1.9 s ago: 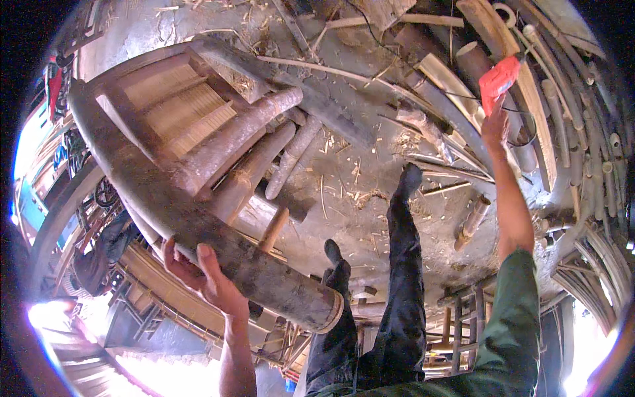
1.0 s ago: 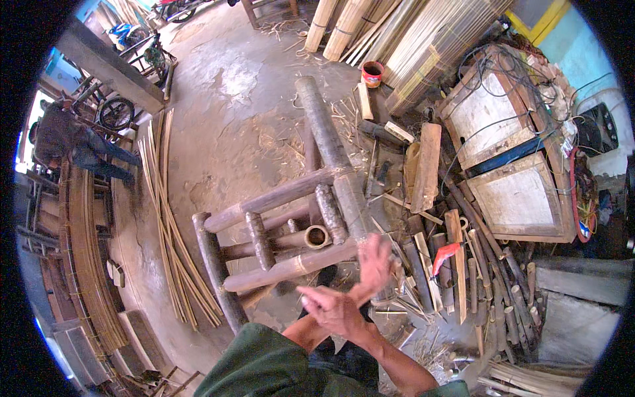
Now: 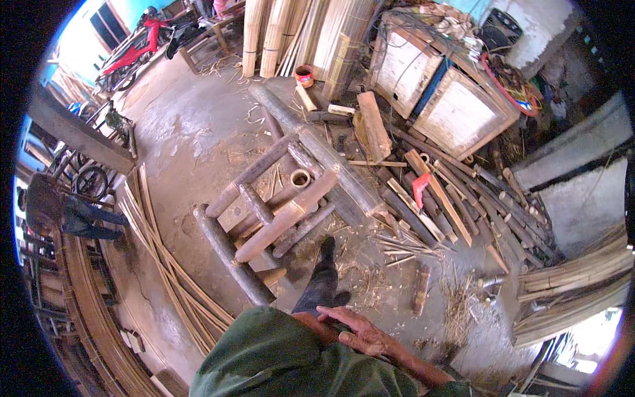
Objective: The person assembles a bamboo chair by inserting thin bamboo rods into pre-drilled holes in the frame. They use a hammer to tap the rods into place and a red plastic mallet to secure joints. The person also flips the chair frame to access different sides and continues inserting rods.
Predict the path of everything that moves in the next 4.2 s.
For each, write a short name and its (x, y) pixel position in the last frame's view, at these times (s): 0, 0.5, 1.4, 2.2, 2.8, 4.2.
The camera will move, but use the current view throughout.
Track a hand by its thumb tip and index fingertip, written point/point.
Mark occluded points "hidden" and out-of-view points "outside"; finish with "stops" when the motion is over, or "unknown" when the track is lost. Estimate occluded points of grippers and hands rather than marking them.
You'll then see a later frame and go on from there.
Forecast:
left hand: (407, 323)/(416, 309) (399, 345)/(409, 332) (376, 340)/(383, 328) (348, 308)/(350, 296) (342, 300)/(342, 290) (286, 289)/(288, 285)
right hand: (344, 337)/(326, 306) (345, 358)/(331, 323) (344, 368)/(327, 328) (335, 369)/(321, 331) (333, 368)/(311, 333) (351, 362)/(350, 361)

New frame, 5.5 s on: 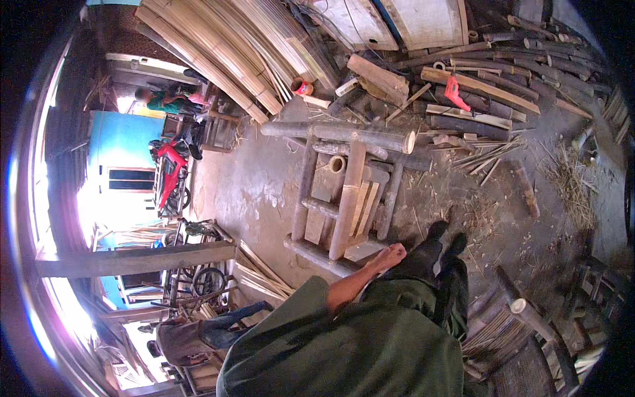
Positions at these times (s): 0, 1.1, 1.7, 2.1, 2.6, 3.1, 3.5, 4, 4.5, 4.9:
black-handled machete: hidden (474, 347) (474, 353) (471, 327) (464, 215) (438, 86) (415, 117) (464, 85) (468, 68) (478, 69)
thin bamboo rod: hidden (473, 333) (472, 345) (463, 320) (400, 221) (383, 146) (426, 102) (430, 82) (420, 80) (444, 80)
left hand: (405, 251)/(402, 250) (366, 248)/(361, 247) (396, 277)/(395, 272) (466, 316)/(483, 313) (387, 234)/(388, 228) (382, 155)/(387, 149) (429, 109)/(434, 113) (430, 89)/(432, 84) (422, 89)/(424, 83) (434, 93)/(440, 87)
right hand: (462, 324)/(459, 325) (460, 337)/(461, 340) (454, 352)/(458, 351) (460, 337)/(461, 336) (467, 228)/(476, 205) (458, 125)/(457, 96) (457, 115)/(446, 102) (468, 82)/(472, 80) (471, 74)/(474, 71) (475, 75)/(479, 73)

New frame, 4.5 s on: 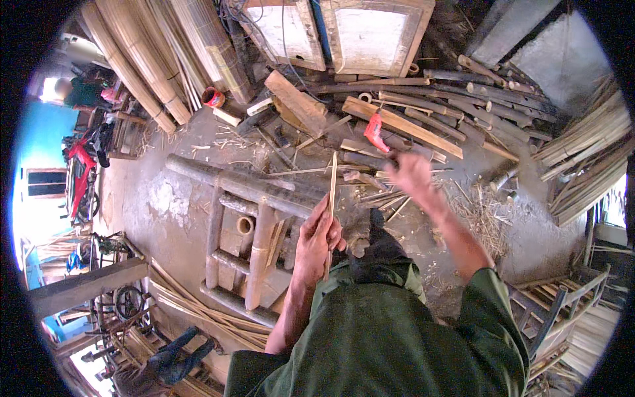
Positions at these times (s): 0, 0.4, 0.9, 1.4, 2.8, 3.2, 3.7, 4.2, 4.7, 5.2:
black-handled machete: (389, 157) (400, 152) (403, 153) (409, 107) (262, 141) (259, 143) (204, 151) (186, 147) (187, 133) (140, 105)
thin bamboo rod: (331, 198) (359, 209) (365, 226) (349, 221) (193, 199) (201, 198) (214, 169) stops
left hand: (331, 214)/(335, 199) (344, 230)/(352, 215) (361, 248)/(366, 229) (353, 248)/(351, 231) (198, 188)/(197, 187) (206, 188)/(203, 186) (218, 167)/(213, 165) (194, 155)/(205, 159) (195, 158)/(205, 162) (199, 156)/(209, 159)
right hand: (390, 166)/(394, 160) (394, 160)/(399, 155) (409, 159)/(411, 155) (421, 137)/(427, 136) (286, 169)/(286, 154) (280, 167)/(280, 151) (232, 157)/(229, 145) (214, 152)/(209, 143) (193, 142)/(189, 131) (162, 122)/(158, 116)

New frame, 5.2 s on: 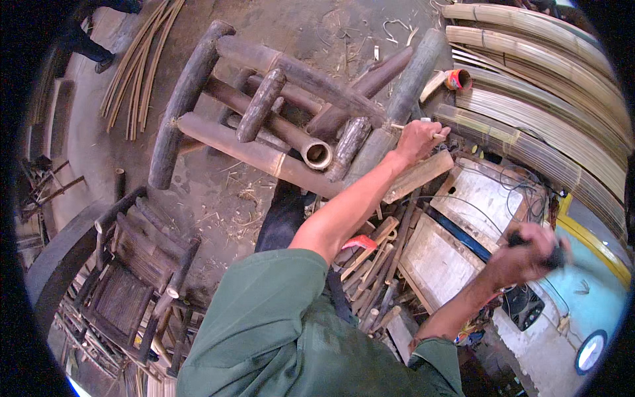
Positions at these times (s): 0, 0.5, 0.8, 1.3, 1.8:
black-handled machete: (561, 258) (500, 252) (553, 261) (479, 250) (424, 161)
thin bamboo rod: (417, 131) (417, 137) (413, 135) (412, 138) (401, 134)
left hand: (448, 131)/(433, 136) (444, 136)/(431, 141) (440, 134)/(426, 138) (438, 138)/(424, 143) (432, 139)/(420, 142)
right hand: (532, 229)/(538, 227) (476, 213)/(486, 210) (510, 216)/(514, 211) (445, 210)/(449, 207) (411, 206)/(421, 201)

